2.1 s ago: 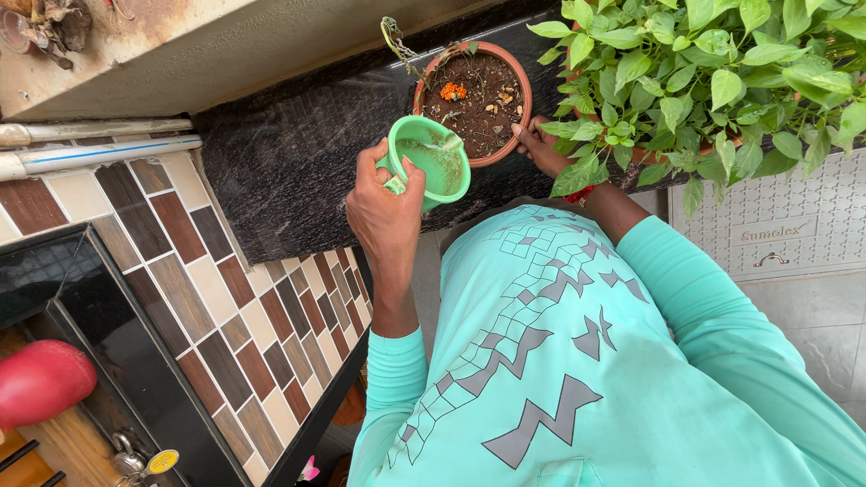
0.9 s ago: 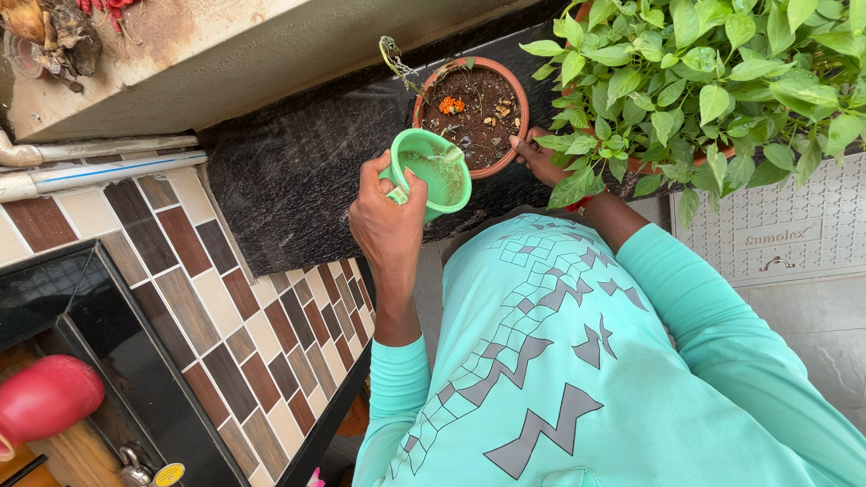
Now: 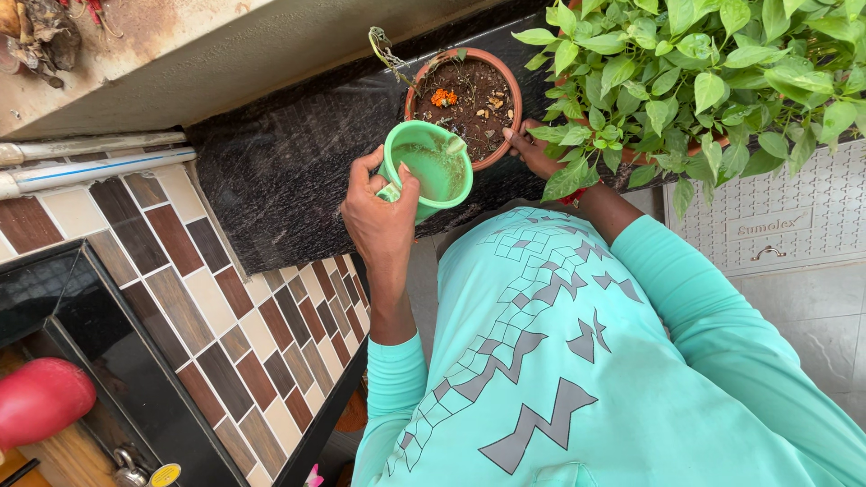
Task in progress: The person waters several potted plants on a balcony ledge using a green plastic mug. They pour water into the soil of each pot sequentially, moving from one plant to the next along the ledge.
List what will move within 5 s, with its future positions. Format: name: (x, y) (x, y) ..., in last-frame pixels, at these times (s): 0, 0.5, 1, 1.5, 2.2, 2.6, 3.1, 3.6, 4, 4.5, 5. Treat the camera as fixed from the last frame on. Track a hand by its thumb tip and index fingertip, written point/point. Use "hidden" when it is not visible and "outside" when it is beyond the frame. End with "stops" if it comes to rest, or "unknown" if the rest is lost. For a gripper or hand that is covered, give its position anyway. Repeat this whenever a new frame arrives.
green plastic mug: (428, 166) (426, 167) (424, 167) (426, 166) (407, 135) (390, 117) (403, 112) (403, 106) (407, 104) (400, 105) (390, 108)
left hand: (405, 169)/(384, 149) (406, 170)/(384, 151) (405, 169)/(381, 149) (407, 166)/(384, 148) (380, 135)/(356, 109) (365, 114)/(339, 88) (379, 108)/(355, 83) (380, 100)/(357, 78) (380, 101)/(357, 74) (376, 102)/(353, 76) (364, 105)/(340, 78)

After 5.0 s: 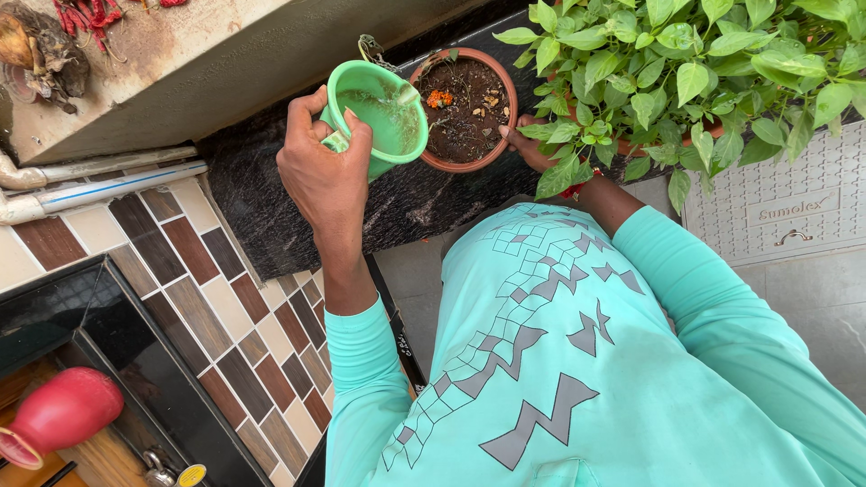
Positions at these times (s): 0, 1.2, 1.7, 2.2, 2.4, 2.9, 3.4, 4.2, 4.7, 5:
green plastic mug: (376, 116) (376, 117) (376, 118) (376, 119) (377, 119) (373, 122) (332, 201) (394, 183) (394, 171) (396, 169)
left hand: (351, 116)/(327, 91) (350, 117)/(328, 94) (350, 118)/(326, 95) (352, 120)/(328, 97) (352, 117)/(328, 94) (342, 121)/(318, 96) (300, 216)/(283, 205) (372, 194)/(356, 178) (375, 182)/(359, 165) (378, 178)/(361, 161)

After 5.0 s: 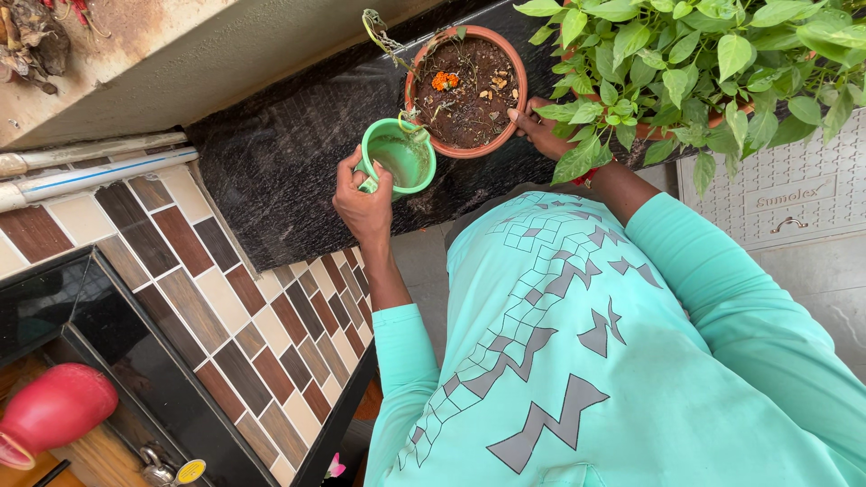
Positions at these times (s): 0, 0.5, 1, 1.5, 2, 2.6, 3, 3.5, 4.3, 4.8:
green plastic mug: (398, 157) (400, 154) (400, 153) (399, 152) (400, 152) (399, 151) (400, 152) (379, 152) (373, 105) (379, 99)
left hand: (379, 167)/(361, 148) (381, 163)/(363, 145) (382, 160)/(364, 145) (383, 159)/(363, 143) (382, 157)/(364, 143) (382, 157)/(364, 142) (382, 157)/(364, 142) (356, 162)/(340, 144) (349, 111)/(334, 88) (358, 100)/(344, 73)

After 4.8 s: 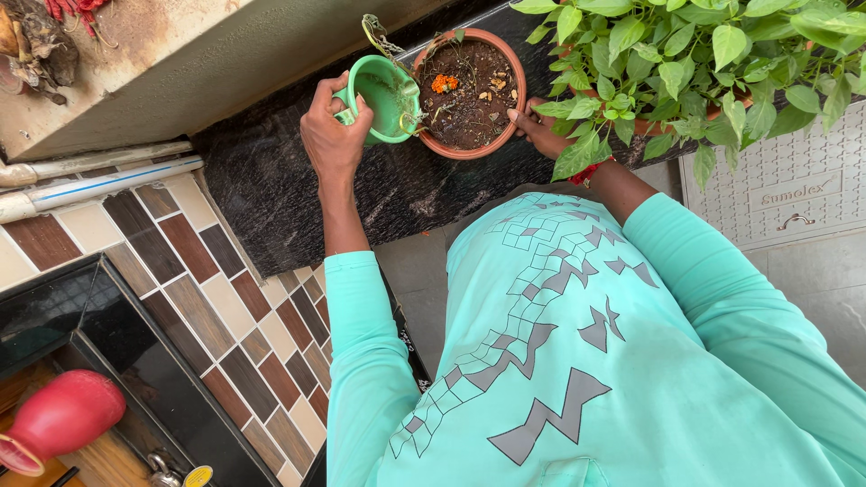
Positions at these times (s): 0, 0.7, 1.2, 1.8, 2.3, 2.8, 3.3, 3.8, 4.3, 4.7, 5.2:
green plastic mug: (382, 100) (383, 98) (386, 96) (366, 144) (451, 194) (495, 183) (489, 193) (494, 199) (559, 200) (612, 176) (589, 170)
left hand: (361, 101)/(347, 75) (364, 97)/(349, 72) (367, 96)/(354, 72) (341, 154)/(327, 139) (429, 207)/(413, 193) (475, 201)/(455, 189) (476, 217)/(454, 203) (479, 228)/(460, 222) (535, 224)/(528, 228) (583, 196)/(566, 204) (569, 201)/(543, 201)
right hand: (510, 114)/(522, 125) (508, 116)/(518, 126) (510, 115)/(518, 124) (510, 115)/(519, 125) (543, 134)/(546, 149) (593, 185)/(604, 148) (579, 194)/(576, 196) (574, 234)/(555, 213) (603, 234)/(593, 243) (710, 206)/(687, 213) (797, 108)/(806, 86)

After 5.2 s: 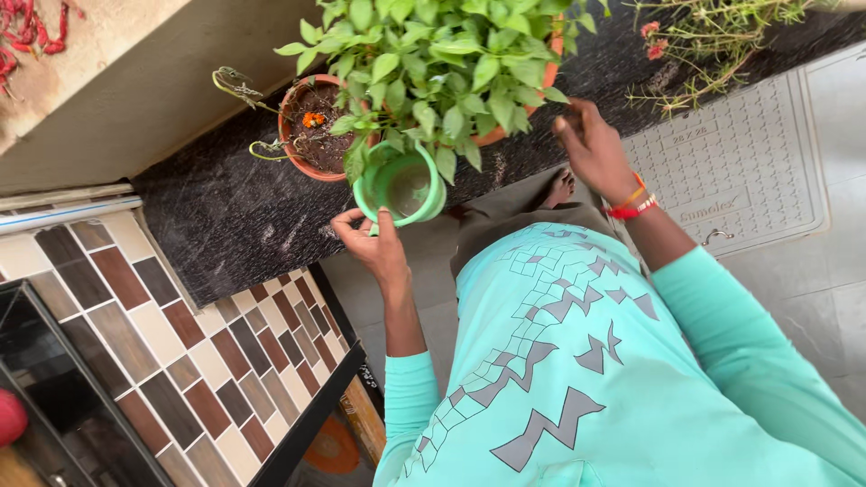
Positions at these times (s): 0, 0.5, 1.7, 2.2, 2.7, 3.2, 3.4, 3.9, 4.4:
green plastic mug: (399, 184) (391, 173) (393, 157) (395, 160) (393, 159) (385, 163) (387, 164) (395, 161) (398, 162)
left hand: (383, 211)/(362, 212) (370, 194)/(344, 179) (375, 162)/(349, 152) (378, 151)/(352, 143) (374, 158)/(348, 147) (368, 166)/(343, 157) (368, 164)/(346, 155) (372, 164)/(349, 156) (376, 166)/(350, 158)
right hand: (558, 124)/(569, 106) (541, 100)/(563, 58) (533, 103)/(563, 49) (532, 116)/(549, 56) (532, 124)/(555, 57) (530, 121)/(540, 52) (523, 114)/(534, 51) (530, 122)/(530, 63) (530, 119)/(539, 55)

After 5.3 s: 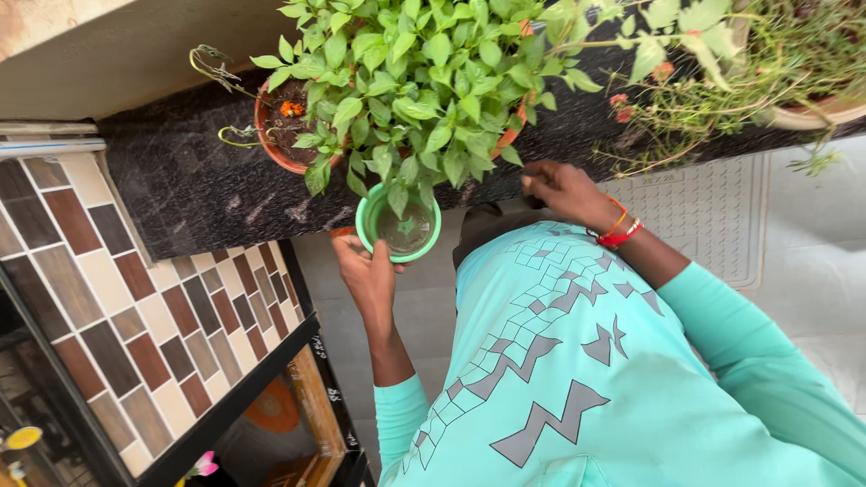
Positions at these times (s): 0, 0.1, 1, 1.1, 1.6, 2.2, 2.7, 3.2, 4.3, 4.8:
green plastic mug: (398, 221) (414, 223) (576, 201) (582, 201) (649, 190) (719, 218) outside outside outside outside
left hand: (381, 240)/(366, 241) (399, 244)/(386, 245) (548, 222)/(549, 242) (554, 220)/(559, 237) (624, 224)/(622, 240) (563, 220)/(556, 231) (488, 147)/(488, 140) (471, 147)/(467, 143) (751, 131)/(743, 132) (781, 127)/(755, 109)
right hand: (525, 182)/(525, 170) (545, 191)/(532, 176) (614, 203)/(614, 179) (625, 207)/(630, 191) (658, 232)/(627, 245) (738, 255)/(706, 280) outside outside outside outside

